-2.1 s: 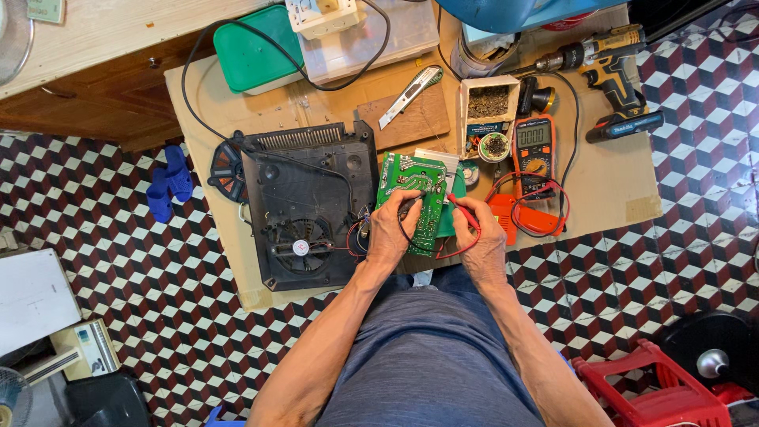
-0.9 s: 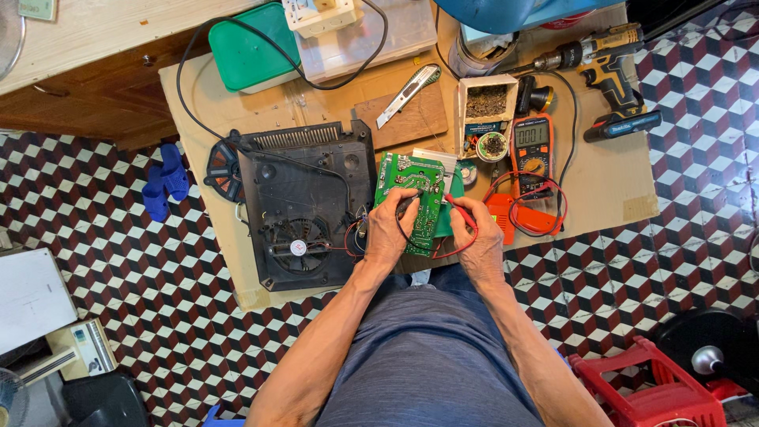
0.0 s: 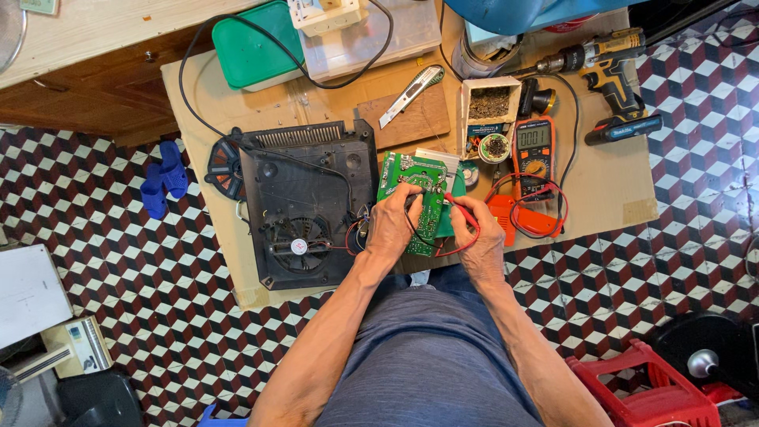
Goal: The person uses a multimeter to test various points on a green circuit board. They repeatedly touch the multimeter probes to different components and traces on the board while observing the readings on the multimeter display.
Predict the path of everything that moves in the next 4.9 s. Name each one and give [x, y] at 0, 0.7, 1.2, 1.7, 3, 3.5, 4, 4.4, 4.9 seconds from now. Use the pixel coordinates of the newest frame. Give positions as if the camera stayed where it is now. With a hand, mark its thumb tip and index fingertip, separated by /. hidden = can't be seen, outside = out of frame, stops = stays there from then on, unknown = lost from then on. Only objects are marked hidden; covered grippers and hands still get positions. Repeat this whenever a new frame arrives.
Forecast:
red multimeter probe: [463, 210] [459, 209] [457, 208] [452, 205] [451, 204] [452, 203] [451, 203] [454, 204] [511, 191]
black multimeter probe: [410, 202] [411, 202] [410, 201] [412, 202] [412, 201] [413, 201] [413, 202] [415, 201] [491, 189]
left hand: [419, 199]/[416, 189] [420, 199]/[417, 188] [419, 200]/[416, 190] [419, 201]/[417, 190] [420, 202]/[415, 191] [421, 201]/[417, 192] [421, 201]/[417, 192] [422, 201]/[418, 192] [501, 228]/[500, 218]
right hand: [454, 211]/[457, 201] [450, 209]/[452, 199] [451, 206]/[453, 198] [446, 203]/[446, 197] [446, 201]/[447, 196] [447, 200]/[448, 198] [447, 200]/[447, 196] [448, 201]/[448, 196] [521, 236]/[506, 228]

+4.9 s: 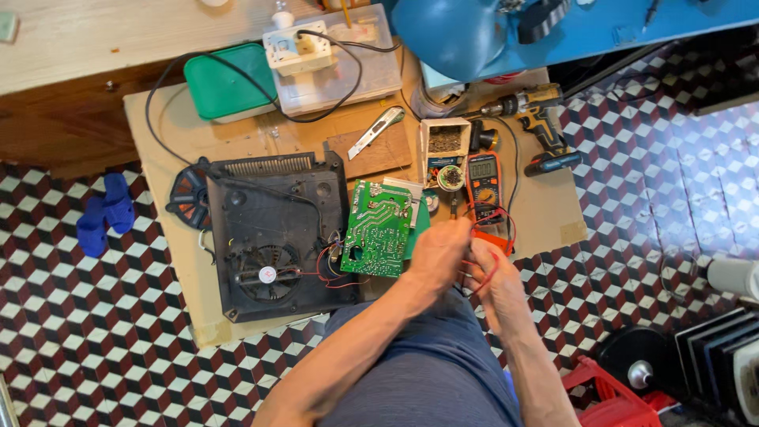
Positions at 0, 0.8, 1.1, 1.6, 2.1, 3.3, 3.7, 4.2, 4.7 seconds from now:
red multimeter probe: [471, 211] hidden hidden hidden hidden hidden [429, 220] stops
black multimeter probe: [454, 209] hidden hidden hidden hidden hidden hidden [449, 226] [449, 226]
yellowish plug with black cord: [305, 44] [305, 44] [305, 44] [305, 44] [308, 42] [334, 52] stops
left hand: [464, 244]/[463, 235] [494, 248]/[493, 236] [379, 187]/[375, 179] [302, 88]/[282, 67] [300, 73]/[292, 54] [290, 71]/[286, 47] [300, 211]/[283, 191] [322, 274]/[295, 260] [298, 270]/[296, 271]
right hand: [483, 249]/[468, 243] [522, 195]/[518, 186] [500, 187]/[494, 151] [368, 126]/[367, 109] [322, 62]/[323, 42] [354, 42]/[364, 53] [424, 181]/[418, 183] [462, 267]/[456, 276] [460, 287]/[454, 296]

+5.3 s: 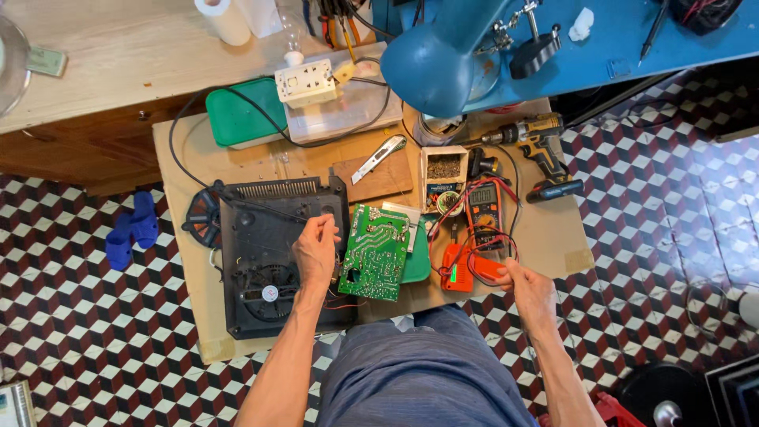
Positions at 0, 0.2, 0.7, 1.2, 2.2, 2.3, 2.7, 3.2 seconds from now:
white and green utility knife: [378, 159] [378, 159] [369, 157] [360, 156] [321, 221] [310, 228] [299, 252] [337, 248]
left hand: [332, 220]/[330, 217] [351, 185]/[348, 181] [402, 118]/[397, 110] [350, 144]/[342, 145] [291, 233]/[286, 216] [281, 241]/[278, 224] [291, 276]/[277, 262] [307, 265]/[306, 249]
right hand: [511, 262]/[500, 275] [510, 242]/[500, 254] [528, 256]/[518, 267] [522, 182]/[513, 189] [435, 283]/[428, 286] [431, 285]/[425, 289] [420, 298]/[412, 304] [406, 308]/[403, 311]

